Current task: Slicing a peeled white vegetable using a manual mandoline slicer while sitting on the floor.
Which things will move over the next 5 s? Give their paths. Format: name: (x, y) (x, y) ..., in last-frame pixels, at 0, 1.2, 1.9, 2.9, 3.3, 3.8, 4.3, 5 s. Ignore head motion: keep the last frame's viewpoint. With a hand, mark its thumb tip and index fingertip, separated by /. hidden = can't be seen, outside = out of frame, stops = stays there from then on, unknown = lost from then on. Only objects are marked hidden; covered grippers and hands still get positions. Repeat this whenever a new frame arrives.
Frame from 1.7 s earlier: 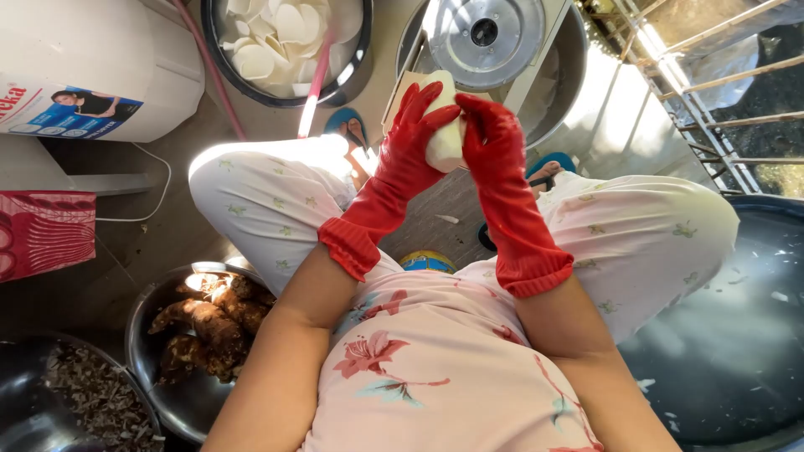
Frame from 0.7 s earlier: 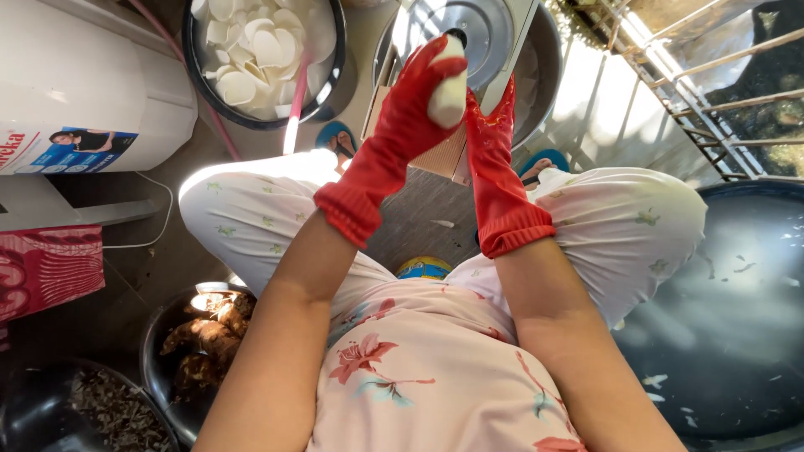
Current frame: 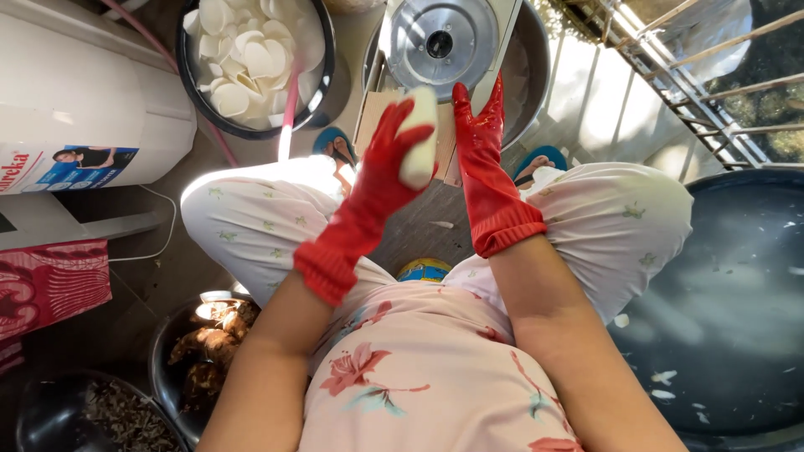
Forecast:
peeled white root vegetable: (418, 138) (414, 139) (401, 159) (420, 106) (424, 94) (414, 123) (403, 156) (386, 104)
left hand: (431, 168)/(431, 130) (427, 170)/(426, 133) (413, 189)/(411, 157) (436, 134)/(429, 93) (443, 114)/(431, 81) (435, 142)/(427, 112) (413, 186)/(409, 152) (356, 116)/(361, 98)

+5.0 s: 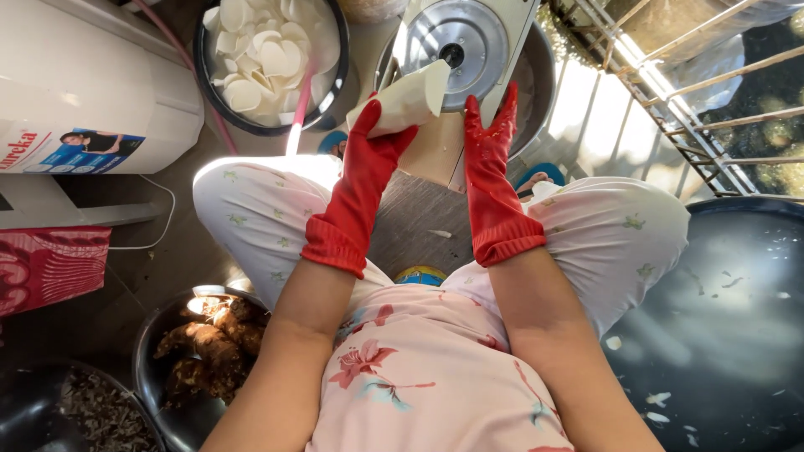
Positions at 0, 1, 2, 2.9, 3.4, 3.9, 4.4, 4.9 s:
peeled white root vegetable: (404, 102) (413, 137) (448, 83) (405, 146) (417, 134) (401, 141) (412, 126) (418, 95)
left hand: (375, 110)/(379, 95) (404, 165)/(412, 116) (451, 108)/(442, 55) (406, 177)/(365, 113) (429, 150)/(391, 119) (414, 161)/(376, 129) (427, 134)/(383, 108) (432, 113)/(394, 80)
right hand: (465, 102)/(512, 83) (436, 149)/(420, 107) (453, 106)/(498, 86) (441, 140)/(426, 117) (456, 128)/(453, 93) (462, 92)/(511, 76) (461, 77)/(508, 71) (460, 89)/(507, 70)

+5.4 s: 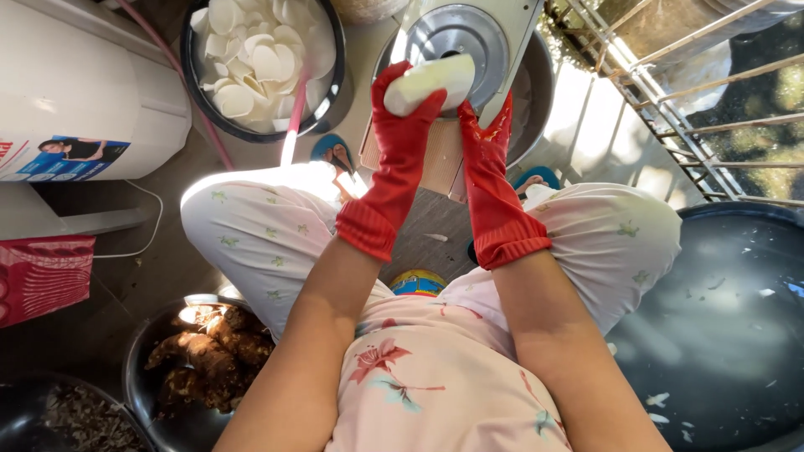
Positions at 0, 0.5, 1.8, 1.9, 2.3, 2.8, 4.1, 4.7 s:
peeled white root vegetable: (430, 84) (426, 78) (419, 91) (414, 100) (415, 108) (399, 152) (418, 83) (411, 152)
left hand: (442, 101)/(407, 69) (439, 95)/(401, 67) (431, 106)/(396, 79) (428, 117)/(391, 89) (429, 125)/(391, 98) (411, 170)/(375, 145) (435, 98)/(398, 70) (421, 184)/(417, 150)
right hand: (458, 105)/(503, 83) (457, 104)/(506, 85) (456, 109)/(503, 87) (455, 107)/(502, 88) (453, 105)/(500, 85) (453, 105)/(499, 86) (454, 107)/(503, 89) (449, 147)/(425, 105)

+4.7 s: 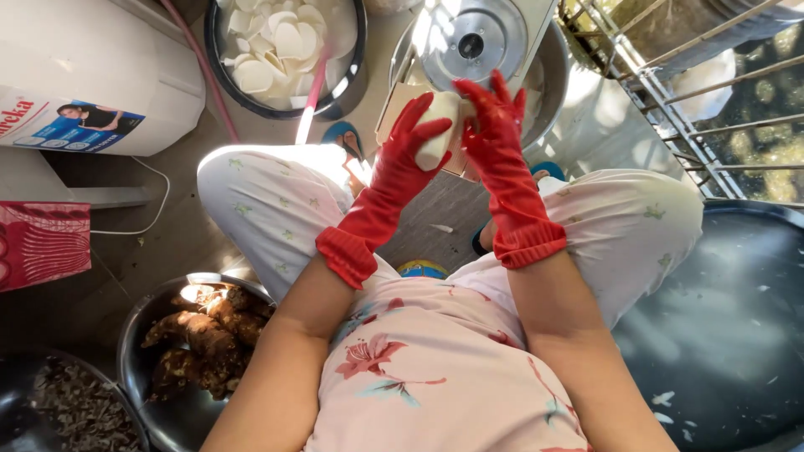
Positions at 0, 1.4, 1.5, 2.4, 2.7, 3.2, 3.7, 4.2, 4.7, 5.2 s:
peeled white root vegetable: (438, 129) (473, 73) (460, 99) (473, 85) (459, 111) (451, 128) (484, 53) (446, 130) (449, 127) (472, 78)
left hand: (446, 161)/(447, 124) (487, 98)/(487, 57) (467, 128)/(475, 84) (481, 108)/(487, 70) (462, 143)/(469, 102) (458, 160)/(464, 122) (489, 88)/(502, 46) (451, 163)/(461, 129) (452, 161)/(462, 128) (477, 108)/(486, 70)
right hand: (474, 128)/(456, 84) (480, 92)/(522, 72) (479, 92)/(518, 73) (485, 87)/(527, 69) stops

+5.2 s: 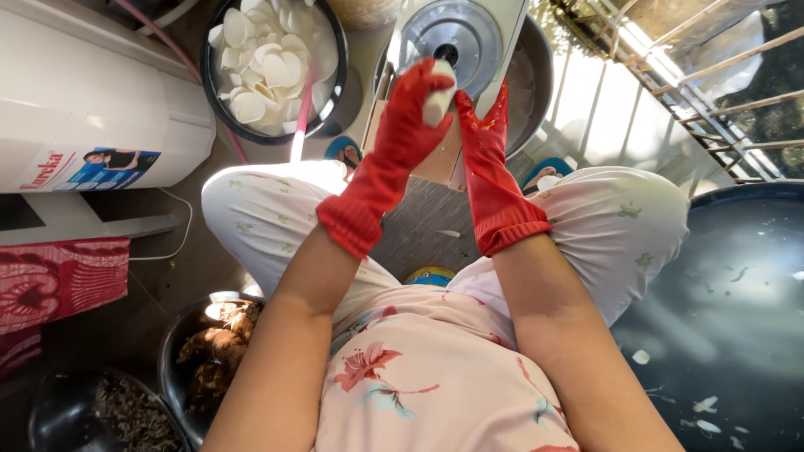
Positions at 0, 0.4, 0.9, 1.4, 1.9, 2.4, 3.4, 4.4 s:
peeled white root vegetable: (437, 93) (439, 94) (419, 142) (415, 148) (433, 100) (448, 74) (417, 150) (448, 71)
left hand: (448, 120)/(448, 84) (450, 115)/(448, 87) (429, 171)/(430, 145) (425, 178)/(424, 150) (442, 124)/(442, 92) (456, 99)/(454, 64) (418, 181)/(416, 139) (447, 97)/(444, 50)

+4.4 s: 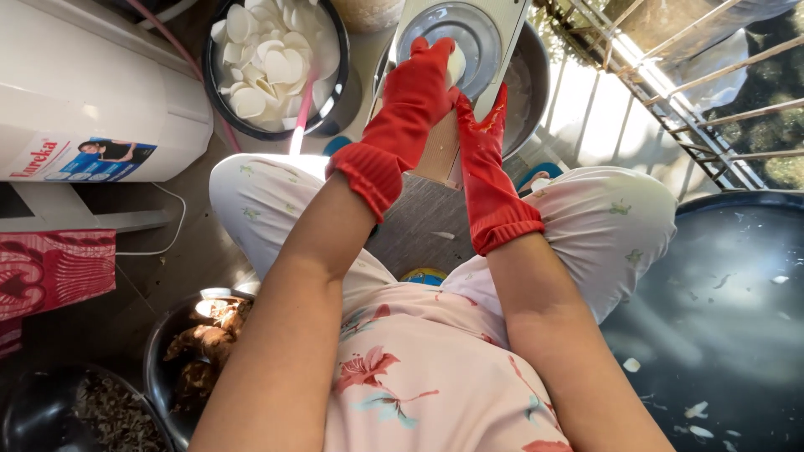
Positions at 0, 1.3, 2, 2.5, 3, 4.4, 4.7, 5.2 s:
peeled white root vegetable: (450, 65) (453, 65) (440, 95) (458, 61) (445, 85) (443, 65) (430, 112) (447, 53)
left hand: (448, 91)/(447, 44) (447, 90)/(451, 40) (440, 122)/(438, 75) (456, 86)/(453, 39) (446, 106)/(441, 61) (440, 85)/(436, 43) (427, 135)/(425, 91) (444, 80)/(441, 36)

